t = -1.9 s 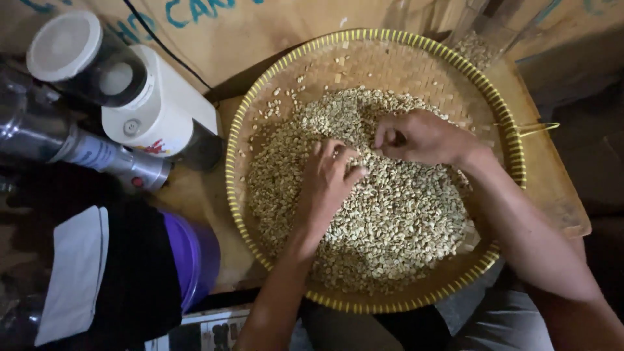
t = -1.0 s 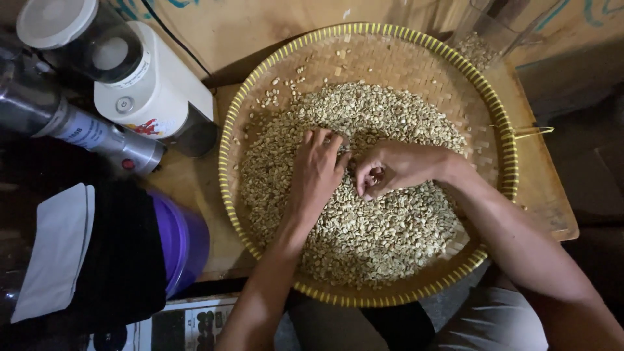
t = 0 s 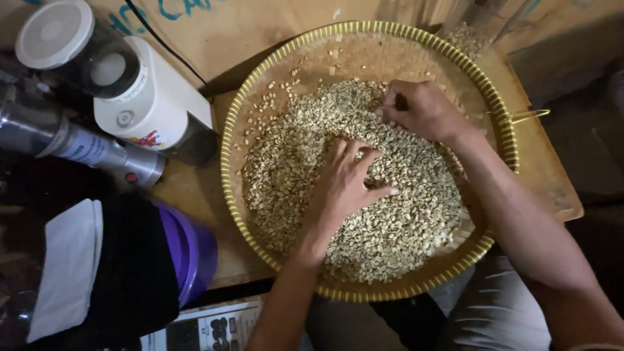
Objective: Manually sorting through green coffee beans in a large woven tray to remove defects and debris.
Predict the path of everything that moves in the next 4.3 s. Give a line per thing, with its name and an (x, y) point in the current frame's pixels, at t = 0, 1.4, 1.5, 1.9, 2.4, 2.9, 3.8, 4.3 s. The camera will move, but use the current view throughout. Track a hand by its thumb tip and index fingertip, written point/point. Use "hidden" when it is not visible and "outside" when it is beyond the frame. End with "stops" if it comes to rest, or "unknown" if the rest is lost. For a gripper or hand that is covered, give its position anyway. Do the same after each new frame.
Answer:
left hand: (395, 188)/(379, 154) (356, 157)/(356, 153) (354, 158)/(354, 152) (369, 167)/(365, 154) (378, 174)/(381, 165) (376, 167)/(377, 166) (358, 150)/(358, 150) (360, 148)/(353, 146)
right hand: (384, 112)/(390, 110) (379, 121)/(363, 125) (377, 126)/(361, 126) (385, 108)/(373, 110) (384, 112)/(371, 98) (382, 115)/(370, 105) (370, 127)/(367, 139) (366, 131)/(362, 141)

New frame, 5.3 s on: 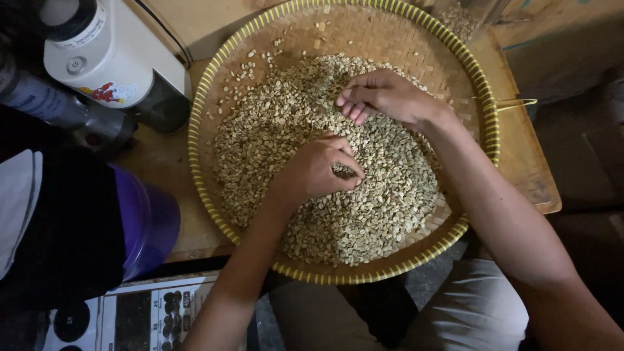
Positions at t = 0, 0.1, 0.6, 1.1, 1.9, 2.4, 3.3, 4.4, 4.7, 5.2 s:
small handful of defective coffee beans: hidden hidden hidden (346, 119) (346, 117) (347, 116) hidden (366, 98) (361, 117) (360, 117)
left hand: (355, 181)/(358, 178) (356, 173)/(358, 171) (347, 147)/(352, 137) (329, 122)/(332, 119) (342, 151)/(342, 146) (334, 129)/(336, 125) (352, 149)/(364, 142) (322, 130)/(324, 127) stops
right hand: (346, 92)/(340, 103) (346, 92)/(340, 105) (344, 102)/(337, 109) (345, 116)/(332, 120) (347, 100)/(340, 97) (348, 106)/(339, 111) (358, 87)/(348, 84) (358, 119)/(351, 108) (351, 136)/(341, 127) (349, 135)/(344, 130)

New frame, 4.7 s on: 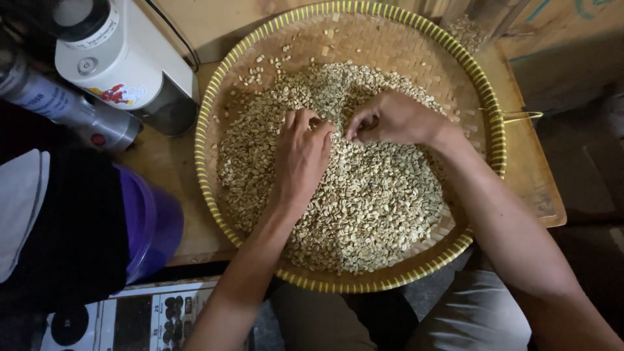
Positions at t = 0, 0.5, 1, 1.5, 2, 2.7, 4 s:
left hand: (327, 136)/(329, 131) (327, 136)/(330, 133) (334, 142)/(338, 140) (327, 146)/(334, 146) (335, 160)/(337, 158) (335, 166)/(339, 162) (334, 127)/(329, 120)
right hand: (357, 142)/(348, 133) (356, 142)/(351, 136) (368, 91)/(375, 112) (377, 144)/(367, 141) (373, 125)/(368, 125) (369, 96)/(377, 127) (339, 120)/(341, 138)

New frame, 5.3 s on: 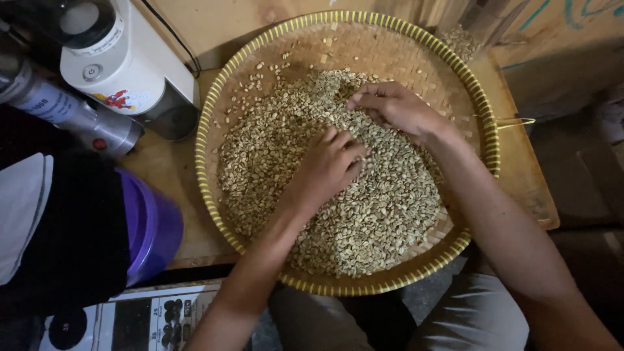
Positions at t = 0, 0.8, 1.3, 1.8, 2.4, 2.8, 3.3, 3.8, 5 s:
left hand: (361, 164)/(363, 153) (332, 143)/(333, 141) (329, 143)/(333, 141) (329, 144)/(333, 140) (328, 140)/(333, 137) (334, 142)/(336, 138) (331, 145)/(334, 140) (328, 144)/(331, 138) (344, 154)/(349, 142)
right hand: (355, 100)/(353, 112) (354, 150)/(349, 141) (353, 150)/(344, 137) (356, 154)/(347, 139) (356, 126)/(349, 126) (358, 138)/(350, 132) (355, 152)/(347, 142) (350, 145)/(346, 143) (405, 72)/(406, 65)

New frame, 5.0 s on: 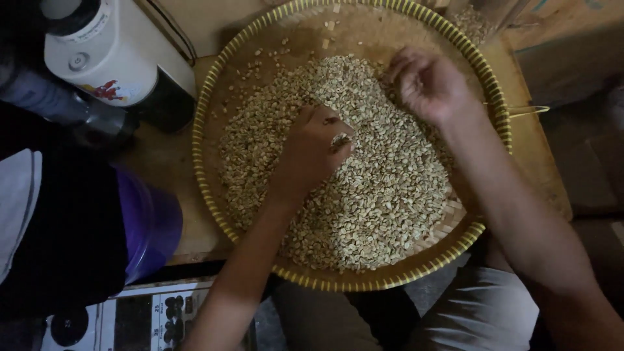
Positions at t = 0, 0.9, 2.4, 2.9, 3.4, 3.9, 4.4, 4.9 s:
left hand: (344, 145)/(350, 132) (330, 139)/(331, 134) (322, 126)/(330, 122) (334, 135)/(337, 132) (344, 148)/(348, 143) (345, 151)/(347, 148) (346, 150)/(351, 141) (340, 147)/(345, 147)
right hand: (409, 56)/(410, 48) (355, 174)/(343, 163) (360, 102)/(356, 116) (362, 127)/(358, 117) (386, 156)/(371, 142) (384, 160)/(373, 149) (364, 136)/(362, 128) (368, 88)/(382, 113)

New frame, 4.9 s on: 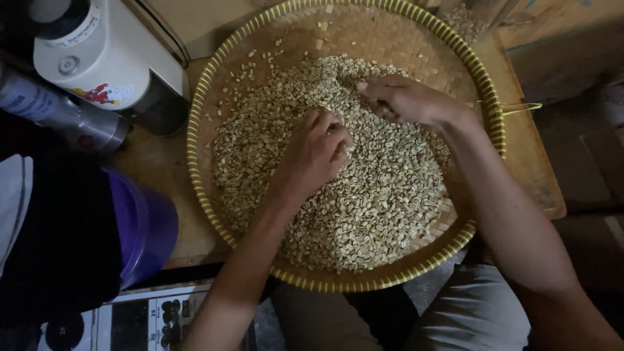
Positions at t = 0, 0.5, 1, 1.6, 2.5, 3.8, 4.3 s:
left hand: (335, 147)/(341, 147) (334, 146)/(337, 146) (342, 145)/(340, 142) (338, 146)/(338, 140) (327, 131)/(328, 123) (342, 149)/(344, 137) (320, 127)/(326, 125)
right hand: (362, 87)/(376, 112) (358, 114)/(381, 127) (360, 99)/(356, 116) (389, 147)/(379, 141) (362, 109)/(364, 119) (366, 113)/(357, 105) (362, 117)/(351, 111)

